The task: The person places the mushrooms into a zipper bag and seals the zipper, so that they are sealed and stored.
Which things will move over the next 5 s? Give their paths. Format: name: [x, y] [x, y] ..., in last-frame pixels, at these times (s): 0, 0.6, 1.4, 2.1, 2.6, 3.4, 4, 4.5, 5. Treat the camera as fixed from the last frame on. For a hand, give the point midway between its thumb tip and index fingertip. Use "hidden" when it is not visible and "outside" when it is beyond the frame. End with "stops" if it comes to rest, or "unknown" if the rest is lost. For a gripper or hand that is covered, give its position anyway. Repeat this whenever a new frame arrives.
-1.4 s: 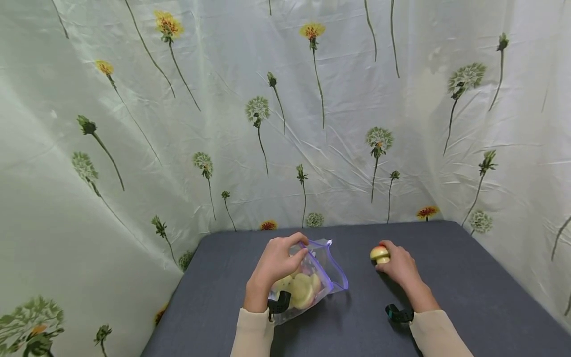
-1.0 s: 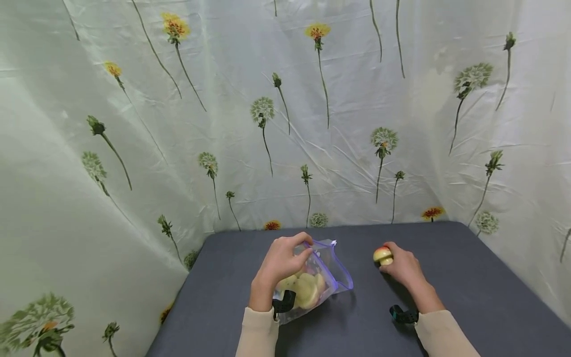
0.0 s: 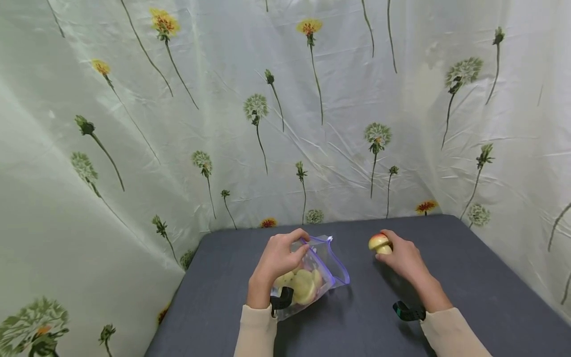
red and cream mushroom: [381, 244] [374, 242] [359, 245] [336, 254] [328, 253] [322, 250] [318, 260] [315, 257] [304, 264]
right hand: [378, 244] [373, 242] [356, 247] [332, 254] [325, 253] [317, 252] [317, 260] [317, 255] [310, 252]

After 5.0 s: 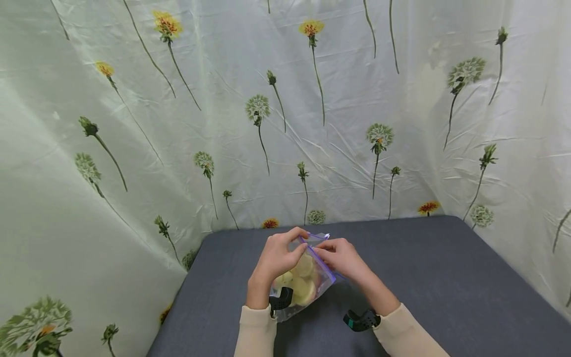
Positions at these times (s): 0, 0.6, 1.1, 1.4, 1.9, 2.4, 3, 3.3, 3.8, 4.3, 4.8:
left hand: [306, 243] [305, 242] [310, 245] [315, 246] [316, 257] [339, 287] [339, 299] [342, 310] [346, 326] [347, 328] [349, 311]
right hand: [312, 253] [325, 246] [333, 236] [327, 236] [328, 235] [329, 235] [329, 233] [327, 231] [329, 230] stops

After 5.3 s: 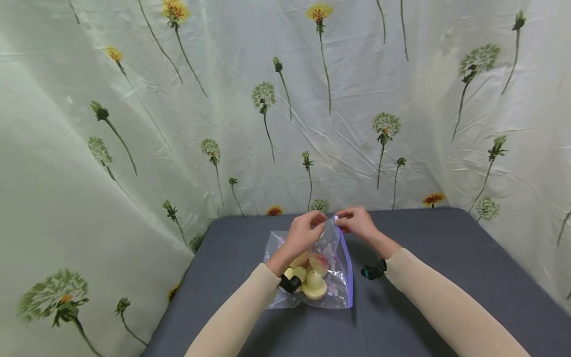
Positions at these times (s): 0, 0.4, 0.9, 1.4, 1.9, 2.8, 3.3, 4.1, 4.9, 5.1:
right hand: [334, 219] [333, 219] [334, 219] [332, 219] [331, 220] [332, 225] [333, 229] [335, 238] [335, 245] [336, 248]

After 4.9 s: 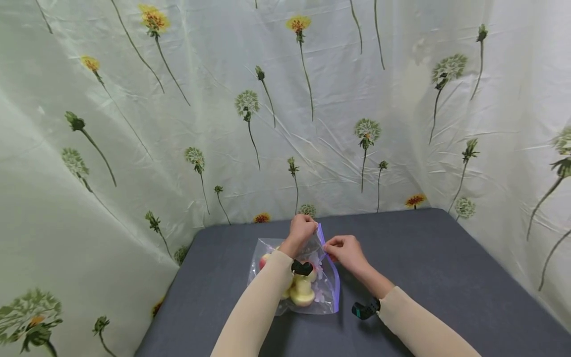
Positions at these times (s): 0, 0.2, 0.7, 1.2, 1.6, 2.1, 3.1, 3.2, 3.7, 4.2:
clear zipper bag with purple seal: [295, 274] [294, 274] [293, 274] [293, 274] [293, 274] [292, 275] [297, 273] [299, 273] [307, 273] [329, 271]
left hand: [314, 230] [313, 230] [313, 231] [309, 230] [310, 230] [310, 228] [312, 222] [313, 222] [319, 218] [336, 212]
right hand: [322, 249] [323, 251] [324, 259] [326, 268] [327, 275] [327, 282] [337, 301] [339, 302] [349, 298] [375, 292]

